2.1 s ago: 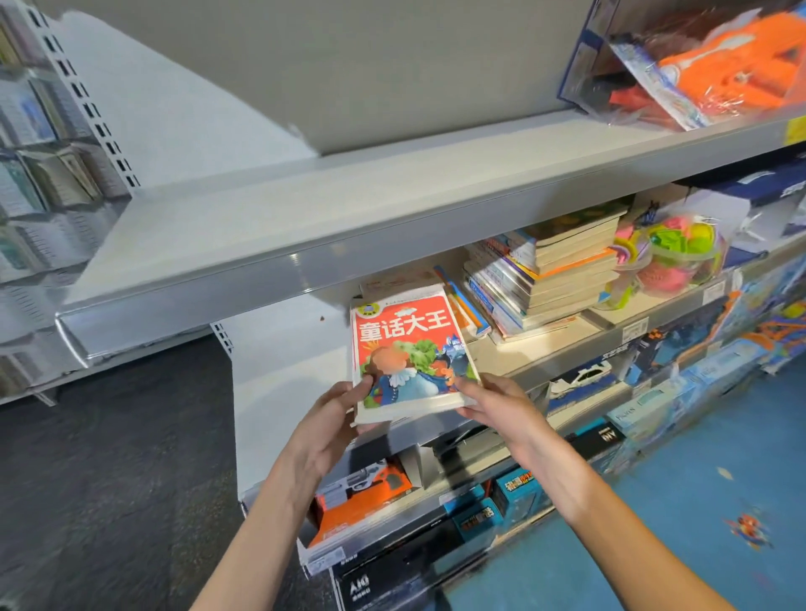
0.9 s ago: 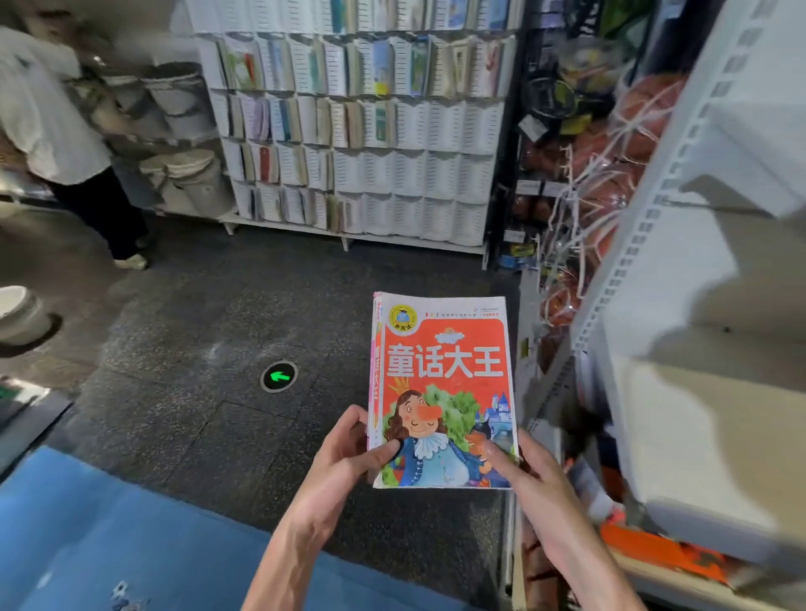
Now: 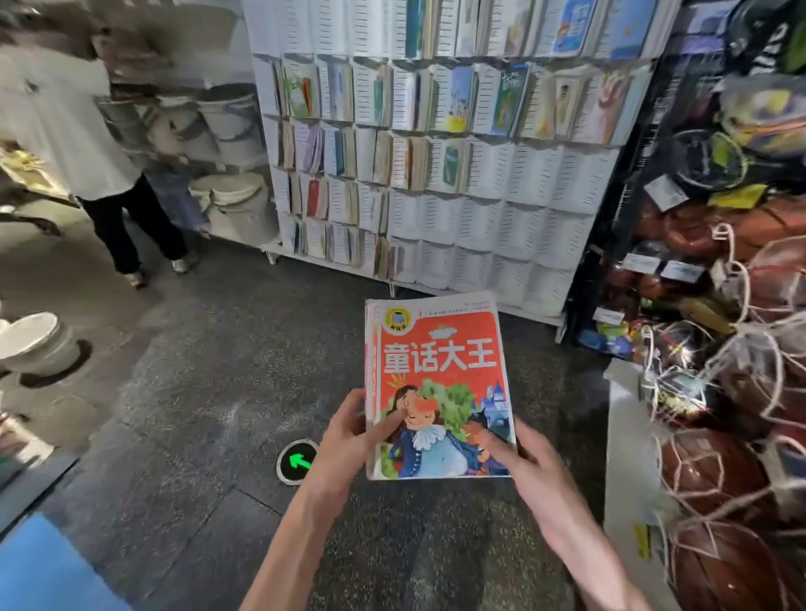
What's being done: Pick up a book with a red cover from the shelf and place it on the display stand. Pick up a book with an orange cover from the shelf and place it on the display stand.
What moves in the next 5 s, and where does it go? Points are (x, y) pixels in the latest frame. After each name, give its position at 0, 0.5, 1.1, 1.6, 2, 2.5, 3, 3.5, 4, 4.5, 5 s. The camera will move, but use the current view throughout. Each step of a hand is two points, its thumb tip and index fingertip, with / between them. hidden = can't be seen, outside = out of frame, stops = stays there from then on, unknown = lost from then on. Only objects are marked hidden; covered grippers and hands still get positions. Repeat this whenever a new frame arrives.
red fairy-tale book bundle: (438, 388) (429, 268) (461, 210) (468, 185) (476, 178) (493, 173) (496, 170) (497, 168) (492, 166) (492, 166) hidden
left hand: (404, 413)/(394, 402) (395, 260)/(397, 267) (436, 196)/(439, 202) (455, 168)/(450, 175) (461, 166)/(460, 169) (487, 158)/(486, 160) (492, 160)/(497, 153) (493, 158)/(497, 156) (502, 156)/(499, 161) (545, 191)/(548, 193) (529, 322)/(545, 329)
right hand: (479, 432)/(476, 417) (446, 275)/(446, 268) (477, 199)/(479, 198) (480, 163)/(484, 166) (486, 154)/(492, 156) (497, 159)/(504, 156) (499, 156)/(506, 163) (502, 162)/(514, 162) (521, 163)/(531, 164) (546, 206)/(564, 208) (472, 361)/(491, 379)

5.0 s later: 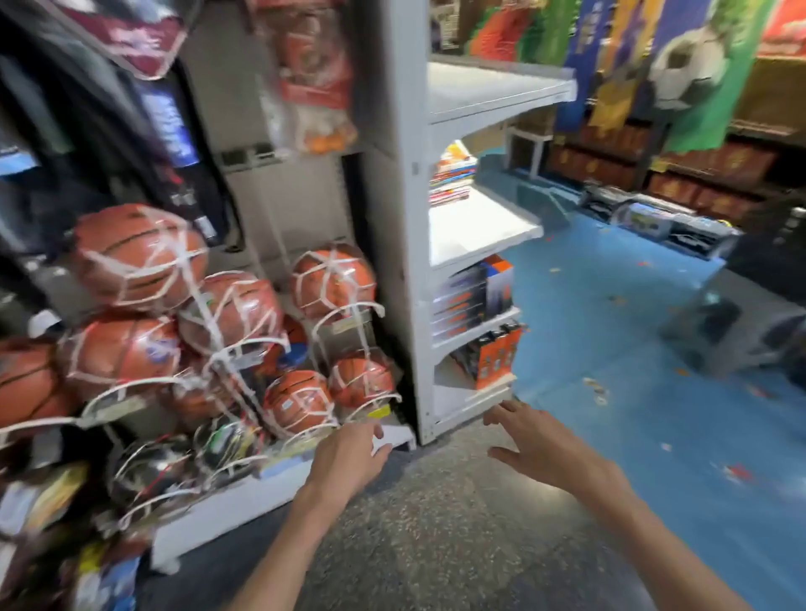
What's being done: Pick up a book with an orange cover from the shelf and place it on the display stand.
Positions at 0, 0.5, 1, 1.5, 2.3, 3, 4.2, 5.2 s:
orange essay book bundle: (451, 157) (451, 157) (451, 157) (451, 157) (451, 157) (449, 155) (497, 172) (622, 244)
left hand: (392, 440)/(381, 431) (562, 334)/(551, 332) (611, 243)/(601, 243) (602, 186)/(591, 188) (498, 165)/(494, 168) (474, 155)/(469, 159) (526, 166)/(520, 174) (668, 236)/(663, 248)
right hand: (487, 447)/(485, 419) (637, 342)/(637, 330) (678, 245)/(680, 238) (638, 183)/(633, 180) (512, 151)/(506, 148) (477, 141)/(455, 141) (511, 154)/(500, 158) (628, 211)/(610, 216)

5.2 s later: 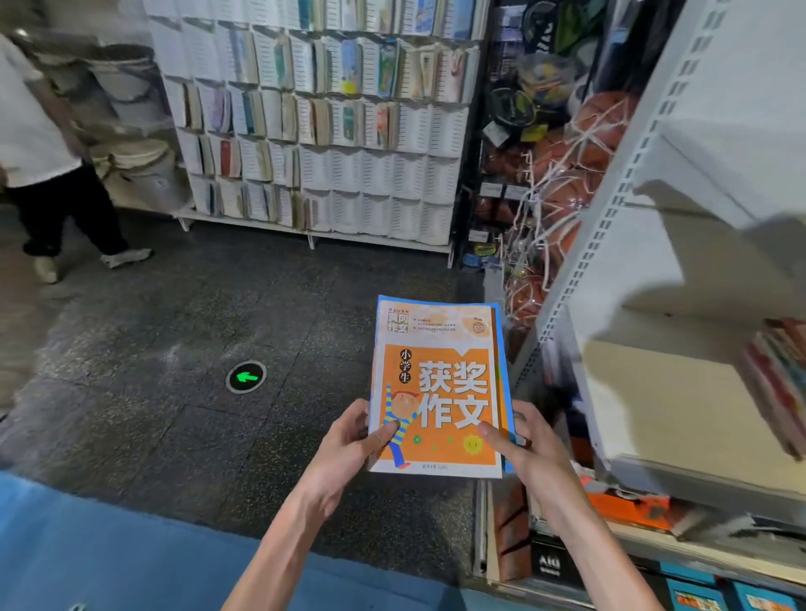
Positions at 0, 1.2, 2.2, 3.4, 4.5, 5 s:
orange essay book bundle: (438, 389) (357, 166) (399, 114) (412, 112) (421, 114) (416, 109)
left hand: (395, 425)/(391, 421) (335, 181)/(335, 183) (384, 124)/(384, 125) (408, 120)/(413, 119) (417, 121)/(419, 120) (415, 118)/(416, 123)
right hand: (479, 424)/(492, 403) (372, 183)/(381, 180) (410, 113)/(413, 109) (417, 119)/(421, 121) (425, 127)/(434, 127) (431, 124)/(438, 125)

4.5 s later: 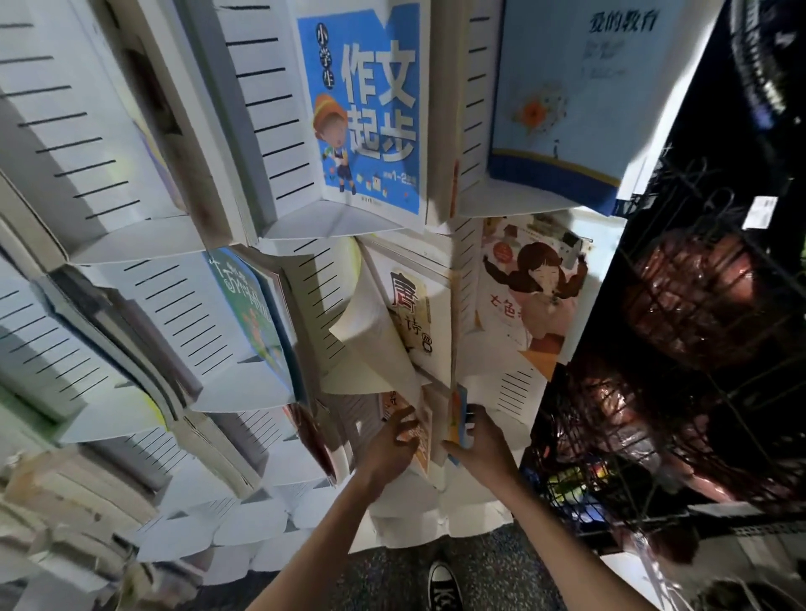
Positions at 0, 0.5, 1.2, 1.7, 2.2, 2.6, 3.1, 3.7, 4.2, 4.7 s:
orange essay book bundle: (423, 428) (408, 436) stops
left hand: (413, 439)/(412, 410) (424, 496)/(425, 492) outside unknown
right hand: (442, 444)/(461, 416) (497, 528)/(515, 503) unknown

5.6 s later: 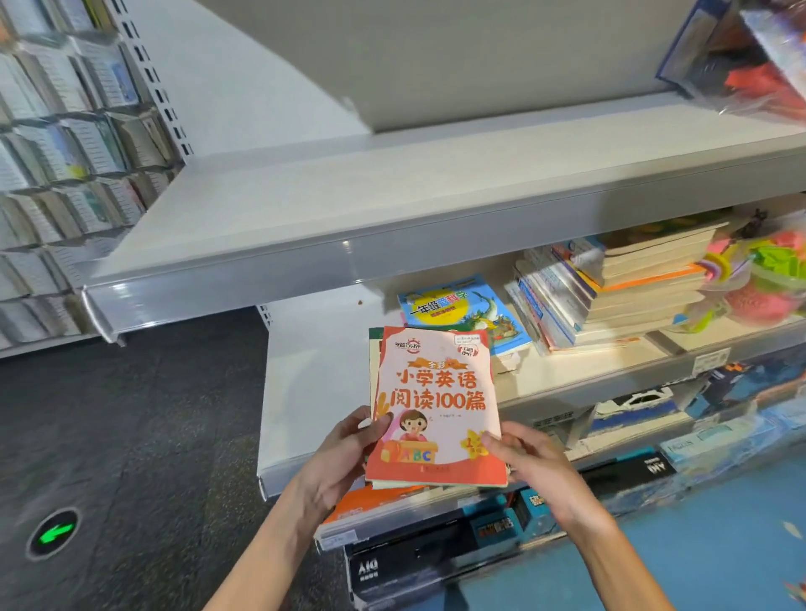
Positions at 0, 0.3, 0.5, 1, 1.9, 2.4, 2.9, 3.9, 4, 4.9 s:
orange and pink English reading book bundle: (436, 406) (374, 438) (315, 460) (105, 495) (41, 335) (67, 271) (121, 224) (188, 189) (193, 189) (213, 182)
left hand: (391, 422)/(389, 420) (324, 472)/(333, 453) (257, 508)/(269, 484) (14, 560)/(46, 531) outside (22, 282)/(35, 278) (87, 226)/(99, 228) (169, 187)/(172, 189) (175, 187)/(179, 190) (209, 180)/(214, 175)
right hand: (486, 439)/(480, 433) (422, 457)/(428, 446) (365, 479)/(378, 478) (72, 515)/(118, 514) (40, 324)/(62, 336) (68, 260)/(83, 270) (120, 213)/(130, 223) (186, 181)/(193, 185) (191, 179)/(198, 185) (216, 182)/(225, 181)

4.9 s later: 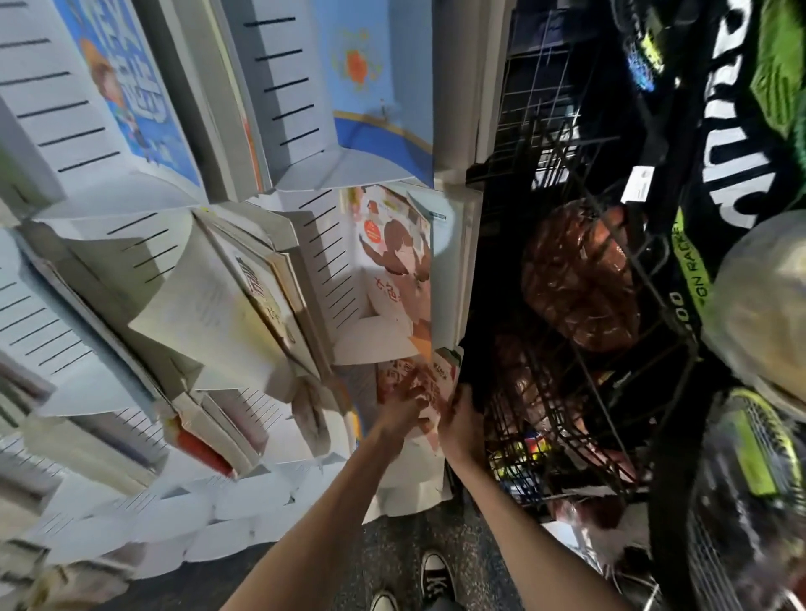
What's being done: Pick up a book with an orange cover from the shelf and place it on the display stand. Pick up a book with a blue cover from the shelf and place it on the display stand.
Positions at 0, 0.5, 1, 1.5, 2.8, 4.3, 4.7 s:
left hand: (421, 409)/(424, 374) (423, 406)/(426, 390) (427, 498)/(429, 485) outside unknown
right hand: (435, 405)/(451, 386) (446, 422)/(463, 406) (494, 546)/(500, 520) outside unknown

